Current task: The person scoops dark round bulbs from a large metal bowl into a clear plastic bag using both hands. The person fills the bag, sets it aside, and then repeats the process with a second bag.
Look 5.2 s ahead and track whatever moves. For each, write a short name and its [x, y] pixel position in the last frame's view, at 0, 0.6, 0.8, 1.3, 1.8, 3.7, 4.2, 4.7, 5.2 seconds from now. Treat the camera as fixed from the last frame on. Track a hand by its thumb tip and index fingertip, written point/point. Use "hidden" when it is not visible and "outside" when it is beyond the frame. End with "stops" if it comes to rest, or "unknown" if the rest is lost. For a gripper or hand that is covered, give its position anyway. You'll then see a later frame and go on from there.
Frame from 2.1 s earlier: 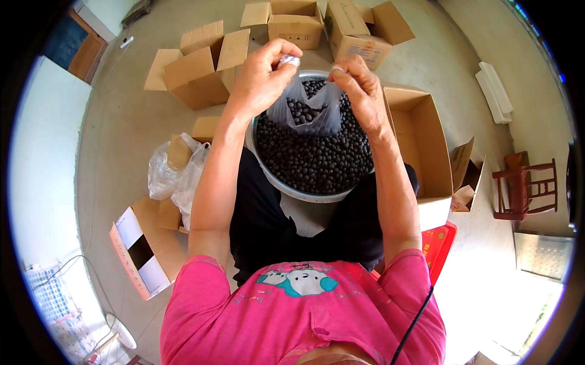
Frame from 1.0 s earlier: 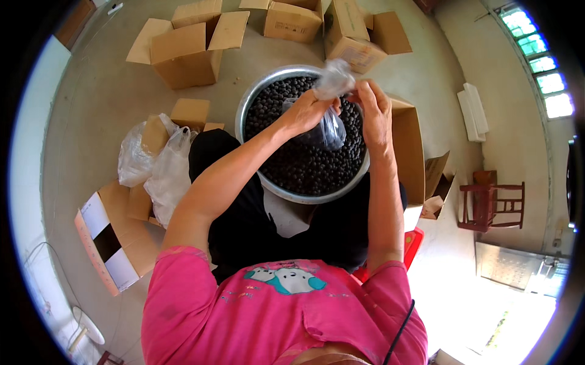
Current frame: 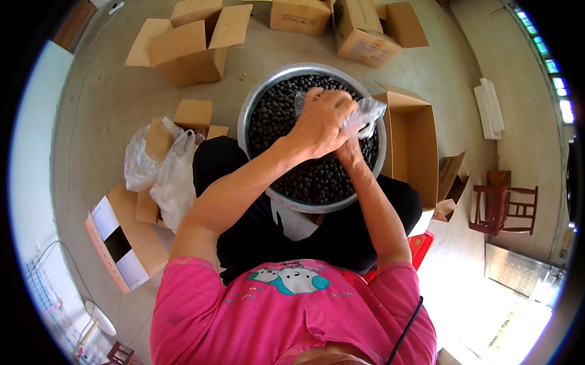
clear plastic bag of dark bulbs: [347, 119] [387, 122] [418, 128] [393, 139] [387, 124] [406, 125] stops
clear plastic bag: [140, 161] [140, 161] [140, 161] [140, 161] [140, 161] [182, 85] [334, 106] [365, 104] [344, 102]
left hand: [353, 128]/[351, 105] [343, 113]/[338, 87] [337, 111]/[332, 95] [327, 132]/[327, 116] [330, 144]/[333, 127] [187, 83]/[187, 66] [319, 59]/[318, 51] [358, 133]/[345, 82] [304, 77]/[316, 69]
right hand: [319, 127]/[326, 107] [424, 94]/[404, 104] [435, 104]/[430, 114] [409, 127]/[410, 134] [373, 115]/[372, 116] [333, 125]/[343, 93] [382, 104]/[374, 111] [399, 96]/[390, 102] [382, 118]/[385, 104]

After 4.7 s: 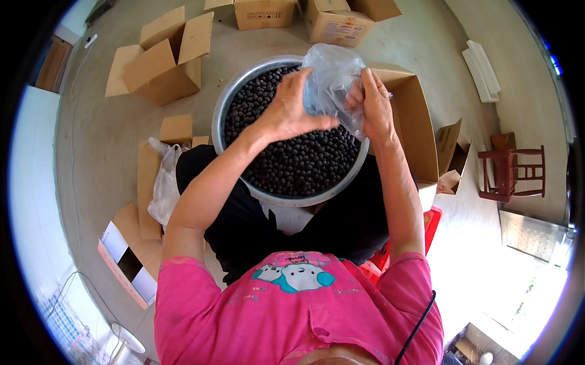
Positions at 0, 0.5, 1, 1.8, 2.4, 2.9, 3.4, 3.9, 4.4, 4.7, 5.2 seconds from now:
clear plastic bag: [334, 87] [313, 89] [305, 94] [301, 106] [293, 102] [296, 91] [299, 94] [299, 88] [293, 88] [282, 62] [293, 79]
left hand: [329, 118]/[307, 68] [264, 73]/[274, 62] [281, 77]/[279, 79] [288, 73]/[287, 84] [285, 79]/[284, 84] [265, 73]/[272, 66] [264, 69]/[263, 76] [252, 62]/[255, 58] [256, 59]/[261, 76] [236, 48]/[251, 63] [254, 59]/[266, 76]
right hand: [366, 70]/[357, 79] [356, 97]/[358, 82] [346, 89]/[344, 78] [321, 98]/[323, 84] [320, 104]/[320, 87] [339, 91]/[335, 80] [338, 87]/[331, 84] [354, 77]/[348, 73] [340, 77]/[331, 73] [335, 85]/[333, 80] [279, 134]/[283, 118]

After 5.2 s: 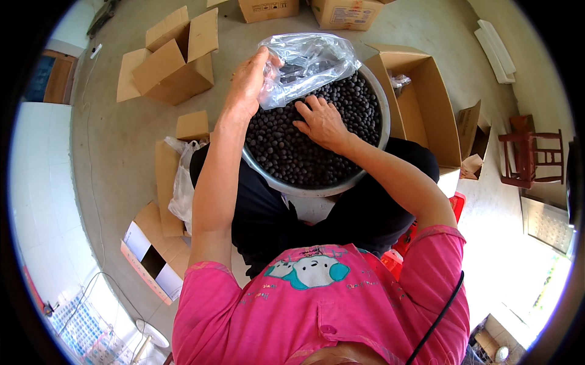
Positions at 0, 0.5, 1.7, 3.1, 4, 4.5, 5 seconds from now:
clear plastic bag: [306, 67] [310, 76] [291, 89] [297, 88] [303, 86] [303, 87] [300, 84]
left hand: [263, 49]/[278, 65] [275, 56]/[287, 71] [256, 75]/[269, 85] [262, 74]/[275, 83] stops
right hand: [297, 123]/[300, 107] [308, 117]/[313, 108] [311, 97]/[313, 107] [316, 109]/[318, 112] [302, 144]/[296, 126] [295, 142]/[298, 133] [299, 110]/[305, 106]

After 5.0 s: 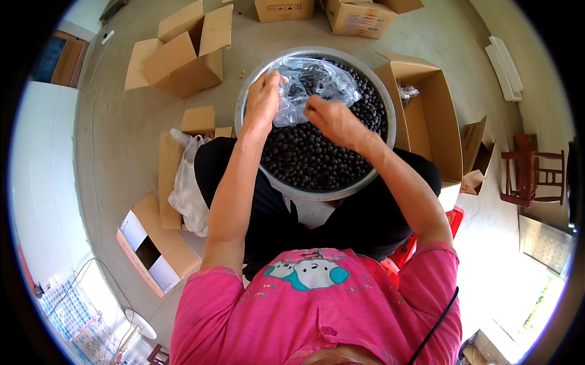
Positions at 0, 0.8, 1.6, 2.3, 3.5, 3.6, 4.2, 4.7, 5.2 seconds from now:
clear plastic bag: [311, 87] [314, 90] [312, 90] [301, 95] [312, 90] [312, 90] [301, 95] [309, 95] [313, 96]
left hand: [275, 73]/[285, 84] [276, 72]/[285, 82] [276, 71]/[285, 81] [281, 72]/[286, 81] [282, 75]/[286, 82] stops
right hand: [308, 113]/[313, 110] [294, 144]/[297, 135] [295, 143]/[299, 136] [302, 77]/[306, 79] [305, 142]/[313, 136] [307, 138]/[314, 133] [305, 70]/[305, 77] [321, 125]/[323, 124] [295, 169]/[295, 155]

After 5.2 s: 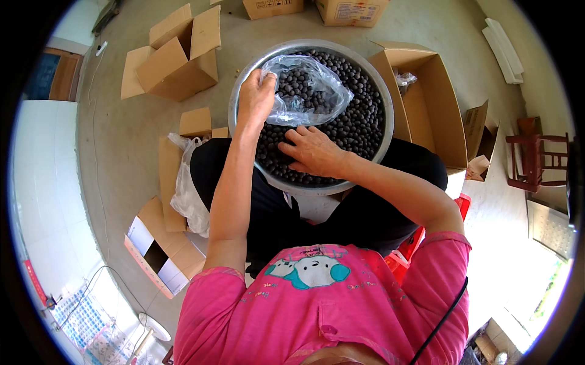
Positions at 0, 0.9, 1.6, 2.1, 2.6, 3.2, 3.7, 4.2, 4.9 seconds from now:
clear plastic bag: [304, 89] [303, 89] [284, 92] [303, 88] [302, 89] [302, 86] [287, 95] [301, 86] [301, 87]
left hand: [272, 74]/[271, 78] [271, 74]/[268, 77] [267, 75]/[264, 78] [269, 73]/[265, 75] stops
right hand: [292, 165]/[290, 151] [290, 142]/[300, 137] [287, 99]/[294, 88] [297, 167]/[281, 137] [297, 150]/[299, 141] [295, 125]/[305, 119] [286, 79]/[291, 73] [317, 141]/[317, 118] [310, 134]/[317, 128]

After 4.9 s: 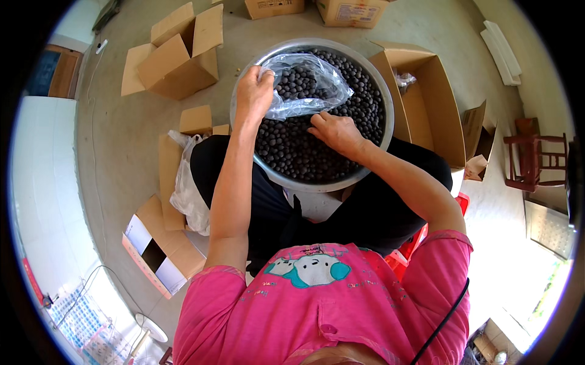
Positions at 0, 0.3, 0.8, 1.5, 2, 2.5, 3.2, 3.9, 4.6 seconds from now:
clear plastic bag: [303, 85] [300, 83] [289, 90] [302, 85] [303, 85] [290, 88] [301, 85] [303, 85] [293, 89]
right hand: [311, 132]/[319, 125] [305, 107]/[316, 105] [288, 69]/[291, 68] [297, 153]/[291, 133] [298, 139]/[305, 133] [297, 80]/[306, 78] [315, 108]/[323, 103] [308, 131]/[316, 124] [295, 66]/[303, 68]

